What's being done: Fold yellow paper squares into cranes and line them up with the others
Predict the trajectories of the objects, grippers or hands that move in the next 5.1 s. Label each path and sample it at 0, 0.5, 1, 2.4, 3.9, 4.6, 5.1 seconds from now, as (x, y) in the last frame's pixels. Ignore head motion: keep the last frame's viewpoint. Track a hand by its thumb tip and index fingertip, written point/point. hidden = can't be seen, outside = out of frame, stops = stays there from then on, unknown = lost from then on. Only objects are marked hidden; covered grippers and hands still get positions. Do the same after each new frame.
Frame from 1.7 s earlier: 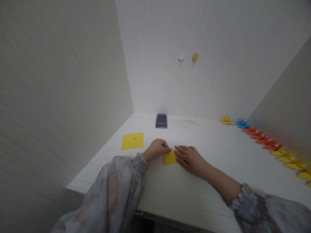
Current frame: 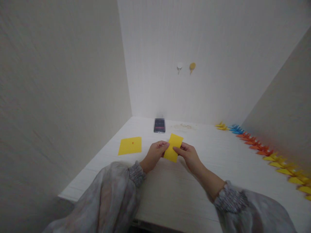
folded yellow paper: (173, 148) (174, 155) (175, 151) (175, 151) (172, 156) (174, 159) (172, 160)
left hand: (171, 145)/(172, 146) (169, 150)/(170, 148) (170, 146)/(172, 149) (172, 150)/(168, 145) (170, 153)/(168, 155) (172, 163)/(172, 165) (171, 161)/(170, 163)
right hand: (174, 148)/(171, 145) (177, 151)/(173, 147) (180, 149)/(175, 149) (176, 148)/(176, 149) (173, 151)/(173, 155) (175, 155)/(172, 151) (174, 159)/(171, 154)

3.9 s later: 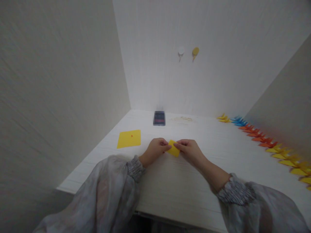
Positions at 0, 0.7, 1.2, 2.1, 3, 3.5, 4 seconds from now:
folded yellow paper: (173, 148) (175, 152) (173, 152) (173, 150) (173, 151) (174, 150) (177, 142)
left hand: (171, 146)/(168, 147) (174, 156)/(173, 157) (173, 154)/(171, 155) (173, 152)/(174, 152) (169, 153)/(170, 148) (169, 152)/(172, 145) (174, 137)/(174, 139)
right hand: (174, 143)/(174, 148) (176, 147)/(173, 144) (175, 151)/(172, 146) (175, 156)/(172, 152) (176, 158)/(173, 151) (177, 154)/(176, 154) (181, 144)/(178, 144)

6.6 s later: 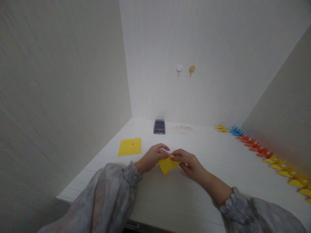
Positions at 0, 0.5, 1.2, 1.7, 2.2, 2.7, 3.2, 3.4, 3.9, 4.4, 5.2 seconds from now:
folded yellow paper: (168, 164) (167, 161) (167, 162) (167, 167) (165, 165) (166, 164) (167, 170) (167, 170) (165, 161) (171, 165) (170, 154)
left hand: (171, 155)/(169, 150) (169, 152)/(168, 148) (169, 152)/(166, 146) (172, 158)/(169, 155) (170, 155)/(168, 156) (170, 155)/(168, 155) (171, 159)/(169, 161) (172, 159)/(170, 160) (167, 153)/(165, 154) (170, 156)/(170, 156) (169, 152)/(169, 155)
right hand: (179, 162)/(169, 160) (171, 154)/(171, 156) (172, 154)/(172, 157) (171, 157)/(173, 160) (176, 155)/(176, 157) (175, 153)/(173, 150) (171, 158)/(172, 161) (172, 158)/(173, 163) (183, 147)/(185, 152) (173, 153)/(175, 156) (171, 159)/(170, 150)

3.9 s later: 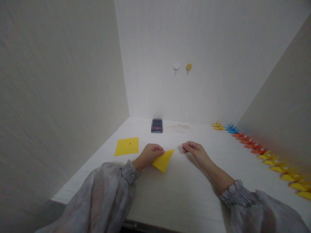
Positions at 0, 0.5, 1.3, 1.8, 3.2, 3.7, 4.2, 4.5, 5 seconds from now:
folded yellow paper: (164, 160) (169, 164) (169, 152) (169, 157) (166, 159) (168, 159) (167, 162) stops
left hand: (165, 152)/(164, 153) (168, 155)/(168, 154) (168, 150)/(167, 153) (168, 153)/(169, 156) (167, 150)/(164, 156) (168, 151)/(168, 155) stops
right hand: (182, 145)/(183, 150) (172, 151)/(174, 155) (170, 157)/(169, 148) (172, 152)/(173, 155) (176, 160)/(166, 155) (172, 151)/(168, 153) (169, 155)/(169, 159) stops

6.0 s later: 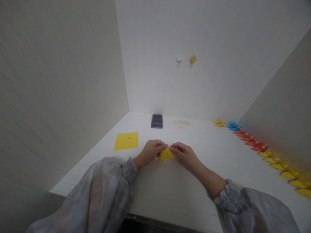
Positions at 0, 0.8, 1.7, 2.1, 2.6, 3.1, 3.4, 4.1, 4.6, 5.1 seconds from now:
folded yellow paper: (166, 154) (170, 165) (169, 154) (171, 156) (172, 145) (168, 143) (169, 147) (169, 147) (172, 148) (176, 153)
left hand: (168, 145)/(166, 150) (170, 156)/(169, 159) (167, 146)/(166, 151) (169, 151)/(167, 153) (168, 145)/(166, 143) (170, 146)/(167, 147) (170, 147)/(168, 146) (170, 147)/(167, 146) (170, 148)/(166, 144) (171, 145)/(169, 145)
right hand: (172, 148)/(171, 151) (171, 157)/(172, 161) (174, 148)/(177, 146) (174, 148)/(175, 143) (172, 148)/(172, 151) (170, 152)/(166, 150) (170, 151)/(167, 149) (170, 151)/(168, 148) (173, 150)/(170, 145) (176, 153)/(170, 147)

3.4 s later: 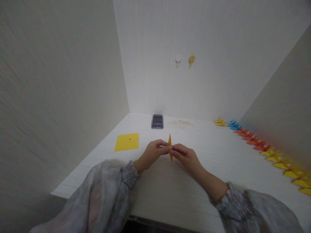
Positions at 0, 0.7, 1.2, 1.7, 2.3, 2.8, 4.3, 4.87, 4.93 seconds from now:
folded yellow paper: (171, 148) (171, 148) (173, 149) (177, 154) (173, 158) (172, 156) (170, 158) (172, 156) (172, 156)
left hand: (171, 148)/(169, 147) (171, 148)/(169, 147) (171, 149)/(167, 144) (172, 146)/(171, 146) (171, 148)/(173, 151) (170, 147)/(171, 147) (166, 155)/(169, 151) (169, 157)/(174, 155) (171, 160)/(176, 156)
right hand: (171, 152)/(168, 150) (172, 152)/(170, 148) (174, 151)/(171, 145) (177, 154)/(171, 148) (176, 156)/(168, 151) (178, 153)/(169, 148) (173, 152)/(170, 153) stops

